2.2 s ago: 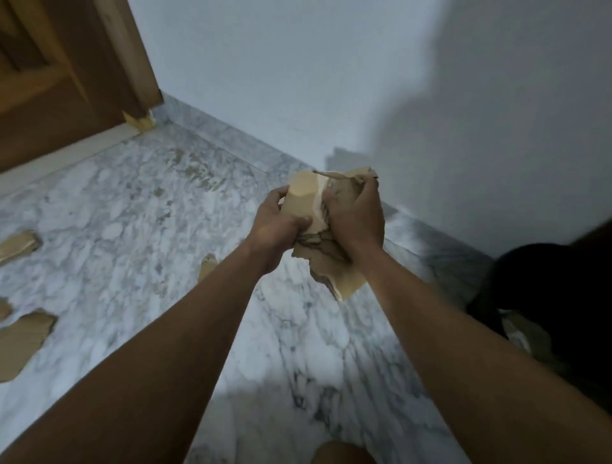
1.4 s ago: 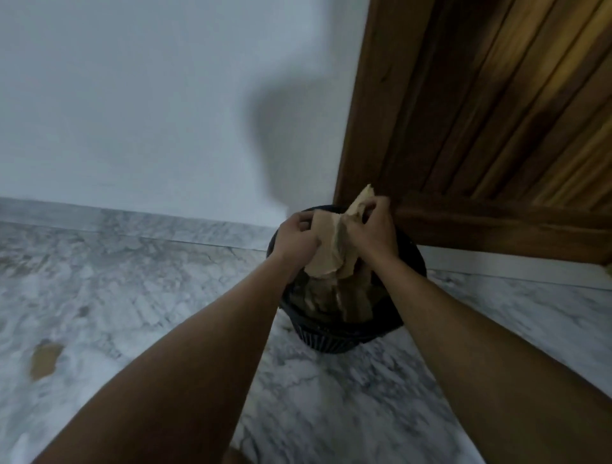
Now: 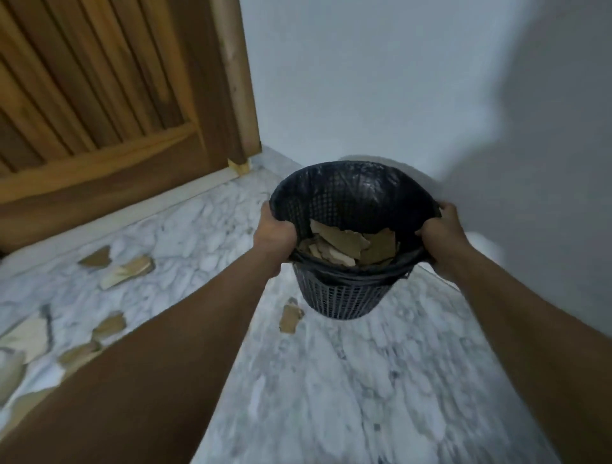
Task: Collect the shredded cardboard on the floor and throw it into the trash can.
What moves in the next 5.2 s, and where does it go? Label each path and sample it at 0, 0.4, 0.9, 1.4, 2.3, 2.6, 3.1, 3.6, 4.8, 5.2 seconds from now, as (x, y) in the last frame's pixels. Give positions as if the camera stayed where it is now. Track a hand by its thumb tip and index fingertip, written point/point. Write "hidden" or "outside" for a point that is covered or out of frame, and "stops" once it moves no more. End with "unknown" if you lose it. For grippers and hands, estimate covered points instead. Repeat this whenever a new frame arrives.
black mesh trash can: (349, 236) (240, 208) (210, 212) (219, 219) stops
bunch of torn cardboard pieces: hidden hidden hidden (84, 377) (61, 403) outside outside outside (220, 164) (233, 215)
left hand: (290, 227)/(284, 204) (179, 206)/(175, 189) (158, 207)/(145, 206) (121, 383)/(76, 389) outside outside outside outside (201, 138)/(185, 133) (153, 182)/(148, 179)
right hand: (423, 234)/(430, 207) (290, 200)/(291, 184) (289, 199)/(288, 207) (220, 321)/(242, 299) (62, 386)/(79, 338) outside/(16, 416) outside outside (229, 119)/(230, 124) (207, 157)/(213, 153)

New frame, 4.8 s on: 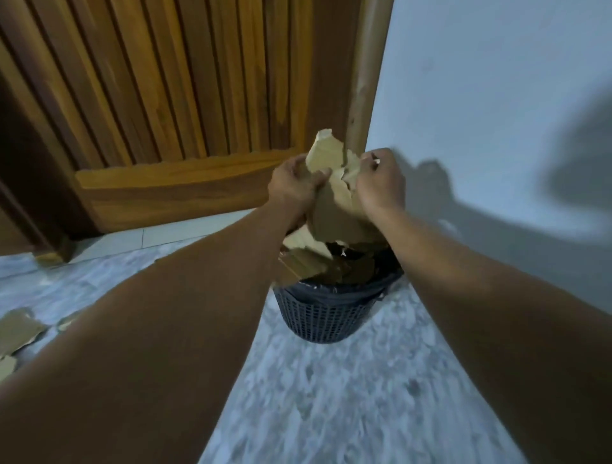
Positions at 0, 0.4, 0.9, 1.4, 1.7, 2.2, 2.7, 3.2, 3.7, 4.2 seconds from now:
bunch of torn cardboard pieces: (333, 201) (328, 262) (328, 262) hidden hidden hidden hidden hidden hidden hidden
left hand: (329, 169)/(309, 159) (262, 207)/(255, 201) (89, 300)/(74, 285) (69, 368)/(45, 344) (57, 370)/(35, 359) (49, 375)/(24, 374) (29, 382)/outside outside outside outside
right hand: (370, 154)/(365, 159) (330, 193)/(334, 189) (188, 252)/(200, 226) (158, 291)/(180, 268) (121, 279)/(147, 262) (108, 267)/(136, 247) (8, 363)/(38, 326) outside outside outside

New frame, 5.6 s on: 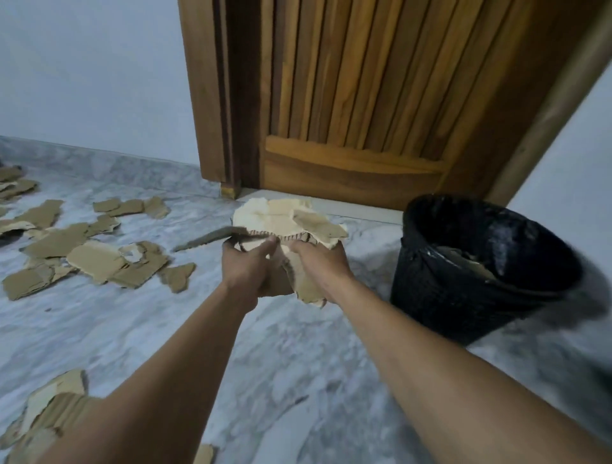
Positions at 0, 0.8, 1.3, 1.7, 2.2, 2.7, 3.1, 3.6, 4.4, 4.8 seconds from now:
bunch of torn cardboard pieces: (284, 244) (484, 252) (478, 260) hidden hidden hidden hidden hidden hidden hidden
bunch of torn cardboard pieces: hidden hidden hidden (131, 426) (112, 437) (86, 375) (102, 327) (103, 327) (99, 344) (140, 315)
left hand: (278, 232)/(256, 237) (473, 238)/(459, 240) (371, 219)/(364, 205) (154, 372)/(128, 347) outside/(30, 446) (85, 390)/(50, 371) (78, 340)/(40, 321) (82, 341)/(23, 318) (50, 334)/(52, 326) (96, 304)/(113, 297)
right hand: (290, 241)/(298, 237) (536, 263)/(535, 265) (421, 217)/(428, 220) (209, 310)/(235, 274) outside/(136, 374) (101, 364)/(134, 331) (104, 272)/(134, 245) (94, 302)/(102, 288) (52, 312)/(78, 312) (112, 290)/(109, 302)

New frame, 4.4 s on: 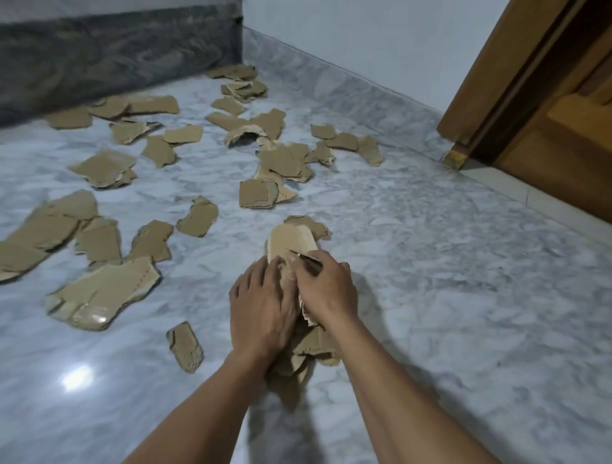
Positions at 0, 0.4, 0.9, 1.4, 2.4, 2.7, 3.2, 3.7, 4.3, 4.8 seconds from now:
black mesh trash can: outside outside outside outside (601, 262) (459, 206) (460, 203) (390, 223) stops
bunch of torn cardboard pieces: (296, 287) (356, 286) outside outside (488, 177) stops
bunch of torn cardboard pieces: hidden hidden hidden hidden hidden hidden hidden (125, 268) (159, 236) (199, 198)
left hand: (287, 274)/(277, 258) (362, 277)/(359, 264) unknown
right hand: (293, 249)/(303, 253) (387, 269)/(374, 280) unknown

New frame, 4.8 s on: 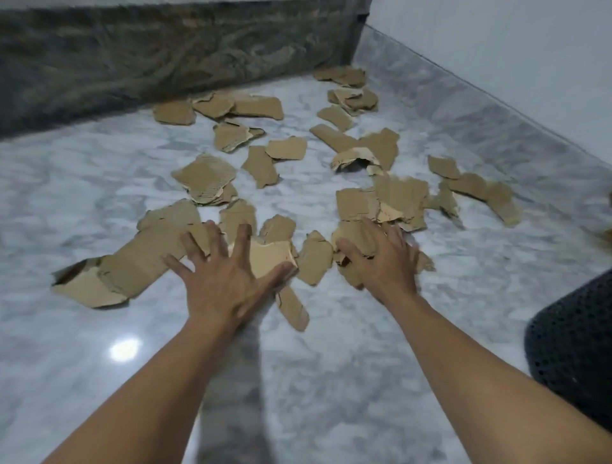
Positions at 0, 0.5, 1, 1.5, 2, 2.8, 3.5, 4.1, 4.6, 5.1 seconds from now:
bunch of torn cardboard pieces: (311, 249) (347, 229) (329, 226) (304, 226) (524, 135) outside stops
bunch of torn cardboard pieces: hidden hidden hidden hidden hidden (418, 178) (264, 220) (280, 157) (287, 149) (282, 157)
left hand: (290, 260)/(244, 218) (336, 244)/(285, 202) (316, 208)/(263, 188) (278, 193)/(293, 200) (533, 65)/(547, 49) outside (216, 267)/(157, 215) (277, 184)/(237, 132) (282, 152)/(231, 126) (270, 139)/(259, 134)
right hand: (341, 236)/(362, 215) (377, 181)/(393, 181) (368, 185)/(385, 191) (310, 203)/(320, 198) (587, 56)/(600, 43) outside (285, 328)/(345, 257) (290, 182)/(329, 157) (348, 121)/(374, 125) (282, 168)/(310, 135)

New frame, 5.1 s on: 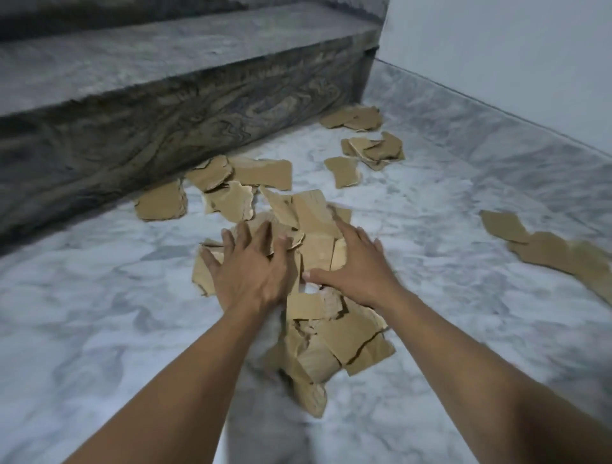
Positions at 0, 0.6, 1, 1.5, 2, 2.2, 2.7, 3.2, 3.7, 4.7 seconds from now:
bunch of torn cardboard pieces: (301, 258) (380, 287) hidden hidden hidden hidden hidden hidden hidden hidden
bunch of torn cardboard pieces: hidden hidden (318, 297) (318, 297) (318, 297) (318, 297) (311, 382) (307, 247) (306, 195) (284, 229)
left hand: (282, 234)/(266, 220) (357, 271)/(354, 229) unknown
right hand: (303, 271)/(332, 214) (374, 261)/(364, 242) unknown

